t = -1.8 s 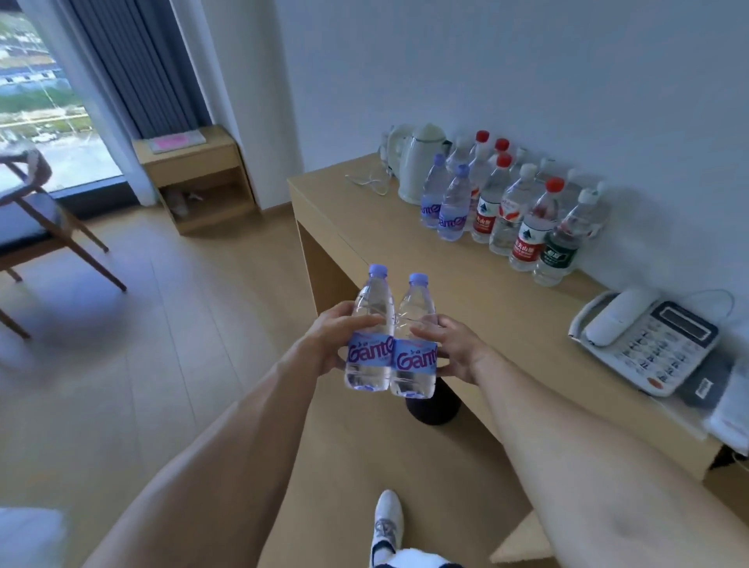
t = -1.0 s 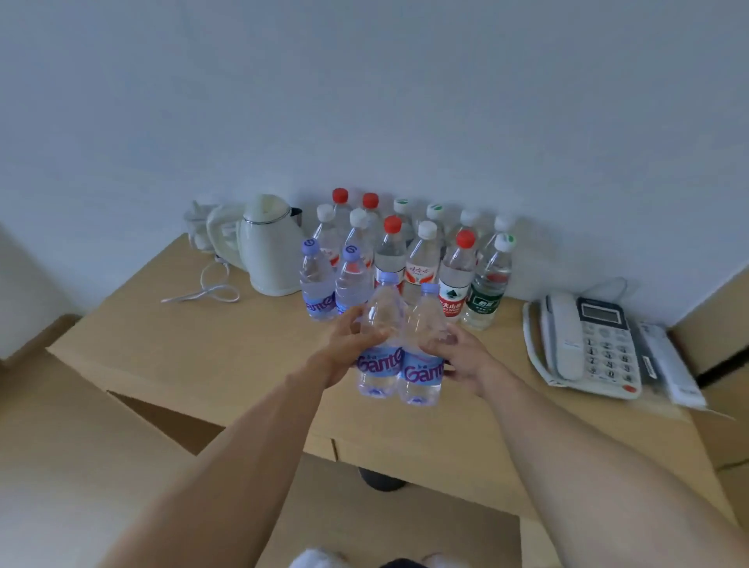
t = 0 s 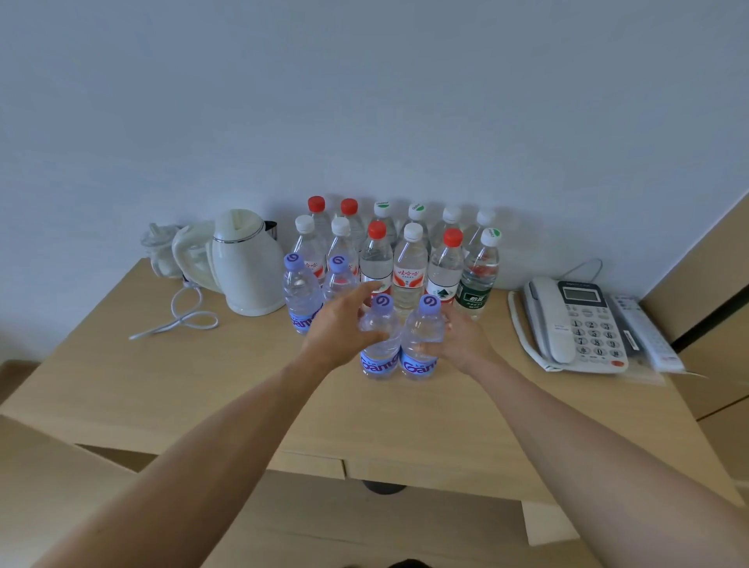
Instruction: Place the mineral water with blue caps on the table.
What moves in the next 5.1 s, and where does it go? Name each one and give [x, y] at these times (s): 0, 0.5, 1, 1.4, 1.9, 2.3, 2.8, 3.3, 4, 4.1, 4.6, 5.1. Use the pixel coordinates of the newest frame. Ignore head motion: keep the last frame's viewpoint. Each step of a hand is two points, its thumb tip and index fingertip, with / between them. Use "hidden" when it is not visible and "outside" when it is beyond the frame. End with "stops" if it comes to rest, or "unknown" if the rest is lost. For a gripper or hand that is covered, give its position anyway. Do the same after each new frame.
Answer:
blue-capped Ganten water bottle: [379, 340] [380, 326] [379, 309] stops
blue-capped Ganten water bottle: [423, 340] [422, 340] [421, 340] [421, 340] [420, 325] [417, 312] stops
left hand: [389, 337]/[380, 287] [373, 295]/[383, 285] [377, 279]/[380, 270] [374, 290]/[382, 262] [369, 300]/[383, 262] [374, 299]/[385, 261] [375, 301]/[385, 260] [374, 303]/[385, 260] [374, 283]/[385, 261] [375, 284]/[387, 259] [400, 272]/[396, 236] [487, 294]/[492, 258]
right hand: [413, 347]/[424, 312] [415, 333]/[430, 313] [416, 335]/[435, 318] [415, 336]/[431, 313] [416, 318]/[428, 294] [412, 304]/[422, 264] [416, 304]/[422, 265] [416, 308]/[422, 265] [416, 307]/[423, 264] [417, 307]/[423, 264] [434, 285]/[445, 248] [519, 311]/[536, 277]

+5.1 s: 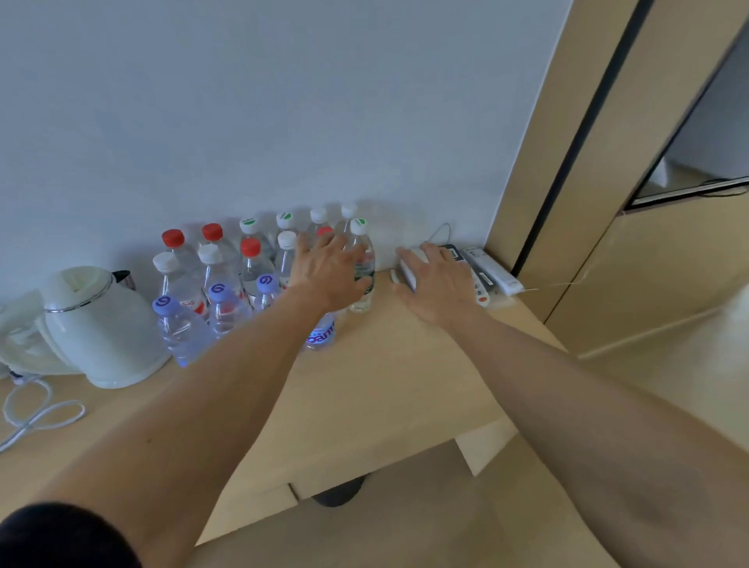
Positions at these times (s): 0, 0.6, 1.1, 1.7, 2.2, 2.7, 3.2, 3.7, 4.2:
left hand: [368, 275]/[362, 244] [665, 353]/[657, 321] outside outside outside outside outside outside outside
right hand: [396, 281]/[401, 249] [705, 378]/[714, 346] outside outside outside outside outside outside outside

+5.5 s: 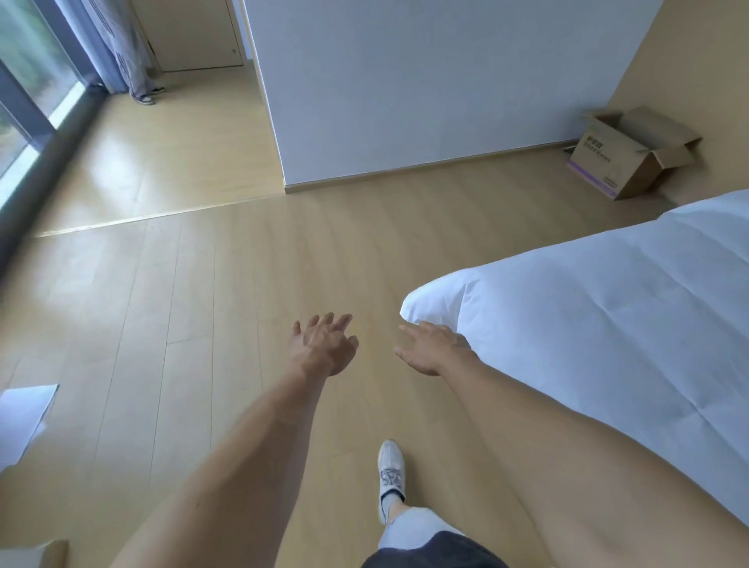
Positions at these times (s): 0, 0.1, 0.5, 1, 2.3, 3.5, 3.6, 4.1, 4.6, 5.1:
left hand: [353, 332]/[348, 312] [351, 292]/[345, 275] [367, 206]/[363, 198] [382, 155]/[382, 153] [473, 84]/[476, 87] [574, 60]/[577, 64] [582, 57]/[585, 62] [610, 53]/[614, 58] [634, 53]/[637, 58] [644, 74]/[645, 78]
right hand: [397, 346]/[403, 323] [397, 304]/[402, 287] [407, 215]/[413, 206] [408, 164]/[418, 161] [486, 95]/[496, 97] [583, 68]/[594, 72] [592, 65]/[603, 70] [618, 62]/[627, 67] [641, 57]/[651, 63] [661, 77]/[667, 83]

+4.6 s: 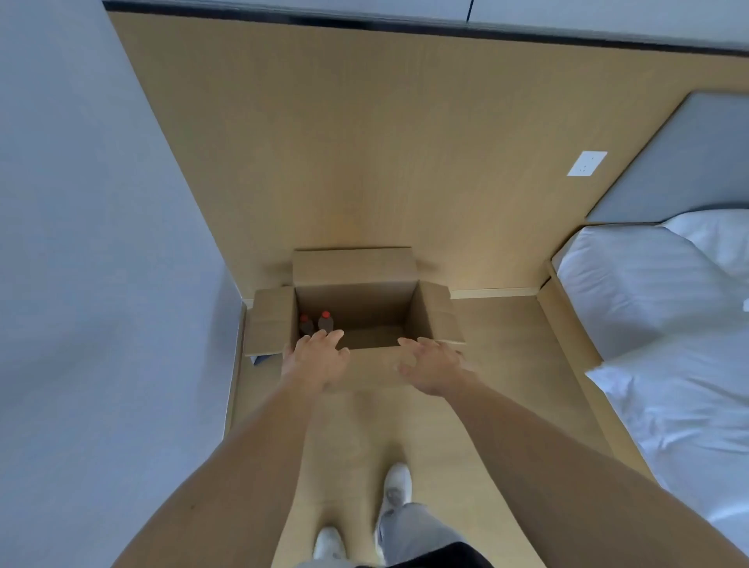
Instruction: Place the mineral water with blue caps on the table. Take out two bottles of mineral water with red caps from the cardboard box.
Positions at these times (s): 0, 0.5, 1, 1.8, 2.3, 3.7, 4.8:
small red-capped water bottle with red label: [307, 326] [307, 326] [307, 326] [307, 326] [307, 326] [341, 312] [406, 234]
red-capped water bottle with red and white label: [326, 322] [326, 322] [326, 322] [326, 324] [345, 328] [372, 306] [440, 247]
left hand: [342, 345]/[339, 329] [333, 295]/[328, 287] [325, 319]/[321, 313] [310, 338]/[304, 332] [317, 333]/[304, 335] [348, 313]/[339, 311] [416, 231]/[413, 237]
right hand: [393, 363]/[401, 338] [380, 293]/[382, 282] [351, 323]/[353, 316] [323, 335]/[332, 323] [343, 337]/[349, 328] [372, 311]/[373, 306] [448, 238]/[434, 253]

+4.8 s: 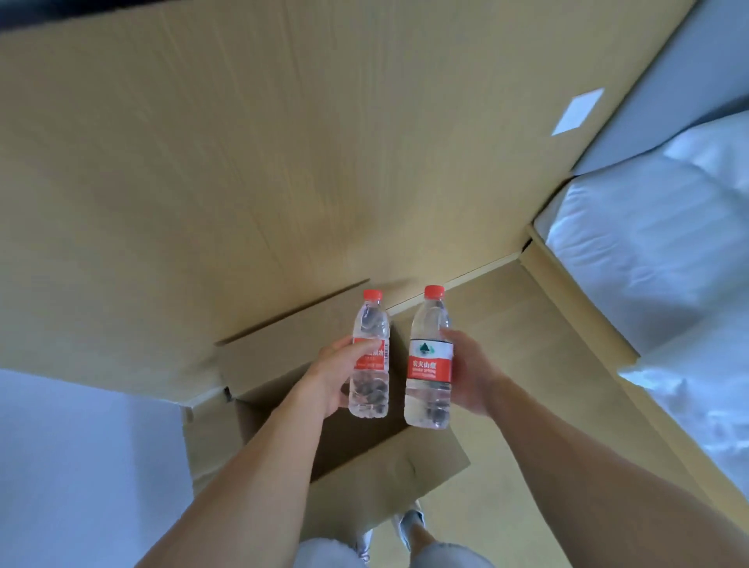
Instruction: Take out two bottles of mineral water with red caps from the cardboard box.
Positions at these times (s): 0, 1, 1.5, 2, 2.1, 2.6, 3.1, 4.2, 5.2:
small red-capped water bottle with red label: [370, 356] outside hidden hidden hidden hidden hidden hidden hidden
red-capped water bottle with red and white label: [429, 360] outside hidden hidden hidden hidden hidden hidden hidden
left hand: [383, 343]/[379, 343] outside unknown
right hand: [434, 333]/[417, 350] outside unknown

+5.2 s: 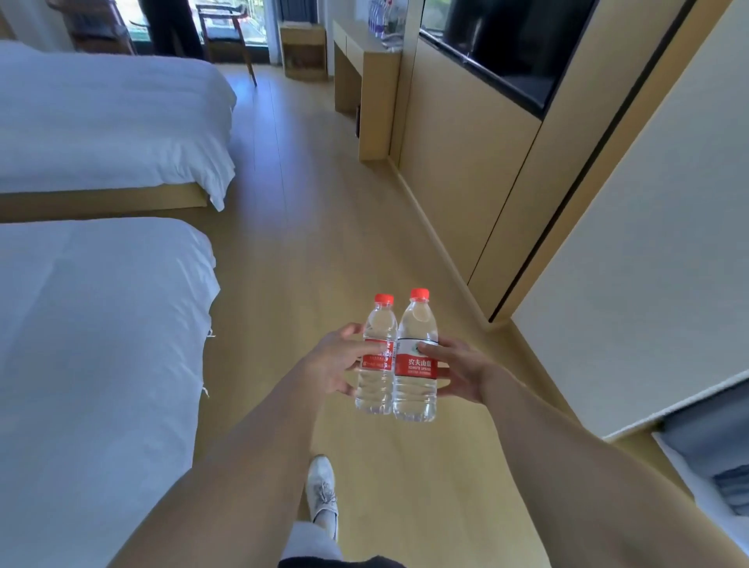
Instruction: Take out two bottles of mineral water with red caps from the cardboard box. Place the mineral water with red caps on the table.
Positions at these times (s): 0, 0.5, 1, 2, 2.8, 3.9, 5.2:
small red-capped water bottle with red label: [377, 356] [336, 229] [328, 176] [314, 106] [301, 56] [301, 35] [358, 21]
red-capped water bottle with red and white label: [415, 357] [364, 228] [349, 178] [329, 106] [315, 57] [311, 37] [362, 24]
left hand: [389, 353]/[380, 337] [341, 225]/[337, 221] [331, 172]/[328, 169] [316, 101]/[314, 102] [303, 51]/[300, 54] [302, 32]/[303, 33] [358, 19]/[363, 21]
right hand: [415, 351]/[412, 344] [361, 221]/[362, 222] [346, 168]/[347, 175] [325, 101]/[330, 106] [311, 51]/[314, 58] [309, 32]/[311, 37] [363, 21]/[365, 24]

